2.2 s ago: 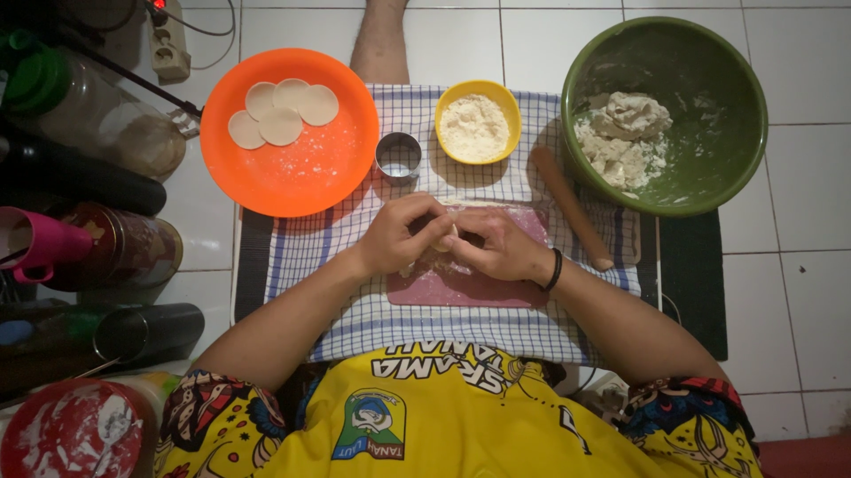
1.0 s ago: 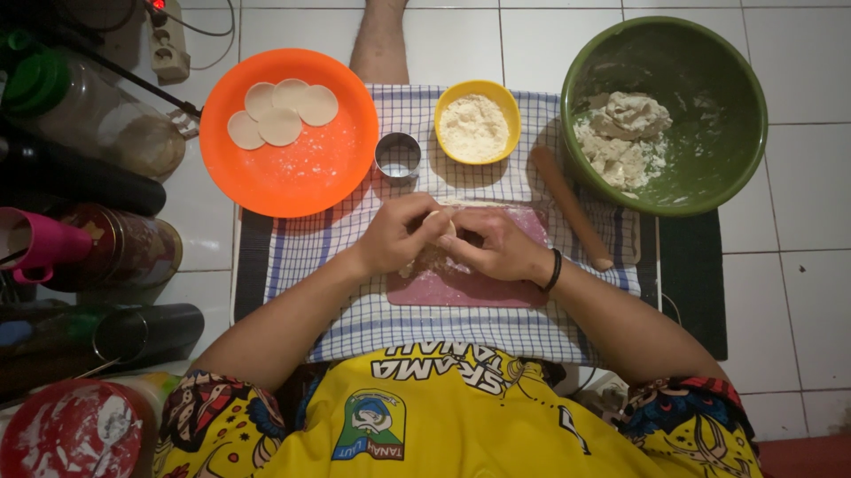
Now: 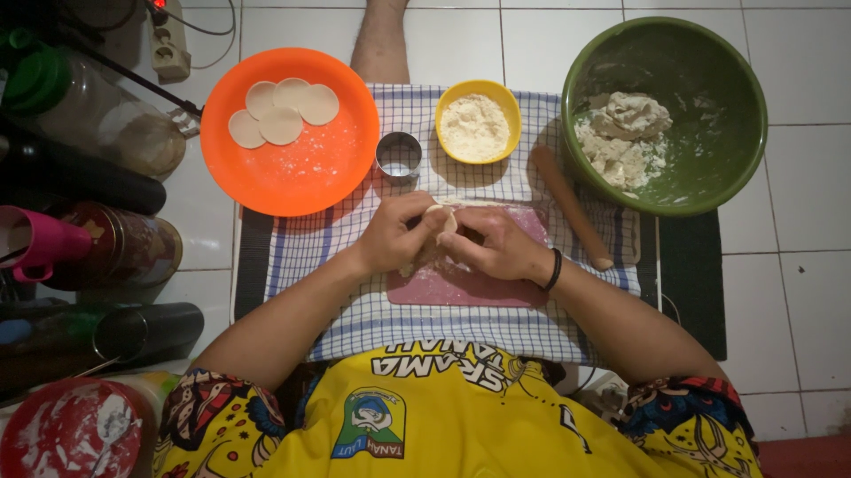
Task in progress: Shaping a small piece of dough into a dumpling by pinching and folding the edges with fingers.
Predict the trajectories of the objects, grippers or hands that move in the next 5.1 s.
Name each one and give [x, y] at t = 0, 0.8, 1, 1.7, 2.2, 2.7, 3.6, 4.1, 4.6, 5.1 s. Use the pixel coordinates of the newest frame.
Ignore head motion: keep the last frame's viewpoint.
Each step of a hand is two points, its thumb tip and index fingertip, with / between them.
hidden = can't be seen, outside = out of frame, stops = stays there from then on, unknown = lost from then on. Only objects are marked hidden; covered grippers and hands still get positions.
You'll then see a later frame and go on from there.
right hand: [439, 240]/[456, 247] [440, 247]/[455, 247] [442, 241]/[455, 247] [442, 239]/[457, 247] [443, 234]/[453, 243] [444, 232]/[452, 243] [450, 227]/[455, 237] [448, 228]/[454, 239] stops

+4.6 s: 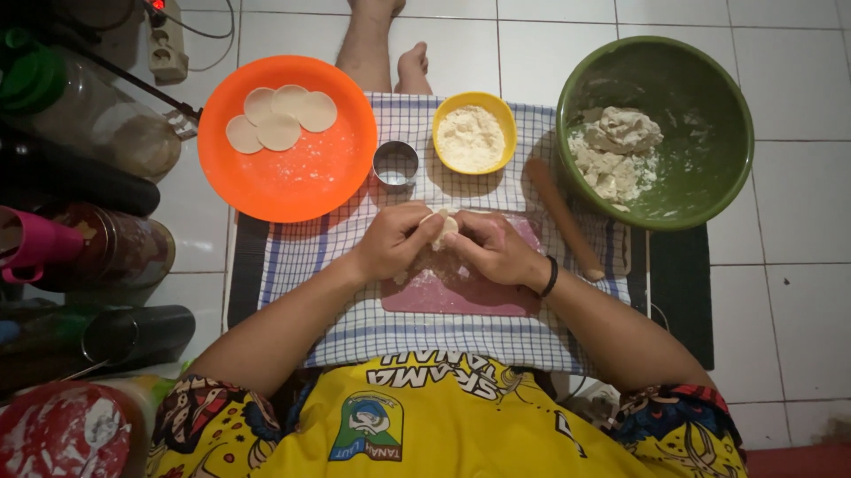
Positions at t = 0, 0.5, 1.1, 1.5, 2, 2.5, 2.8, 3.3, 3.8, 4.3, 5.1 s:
left hand: [440, 218]/[424, 246] [443, 217]/[425, 248] [443, 216]/[429, 246] [443, 215]/[431, 244] [445, 222]/[436, 244] [442, 219]/[428, 245] [448, 223]/[437, 245] [451, 226]/[436, 247] [440, 215]/[427, 246] [439, 211]/[425, 240] [427, 206]/[430, 239]

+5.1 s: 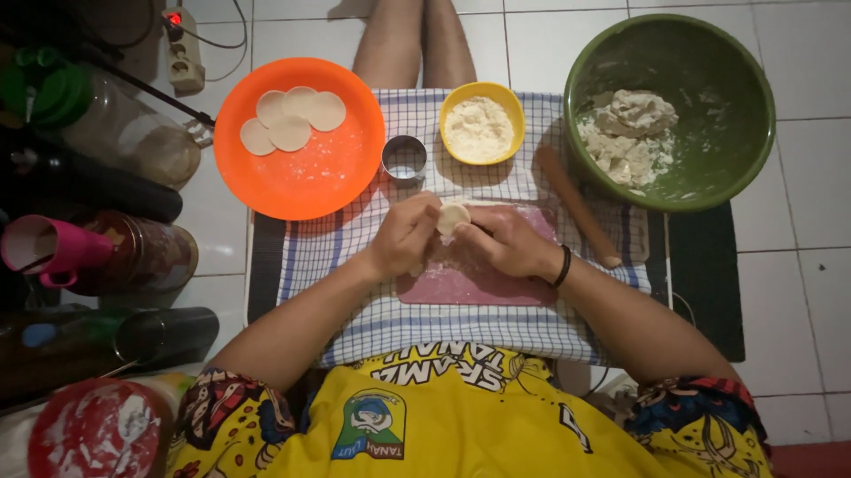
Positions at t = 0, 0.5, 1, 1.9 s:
left hand: [435, 201]/[439, 234] [444, 210]/[439, 238] [447, 211]/[449, 234] [452, 220]/[447, 223]

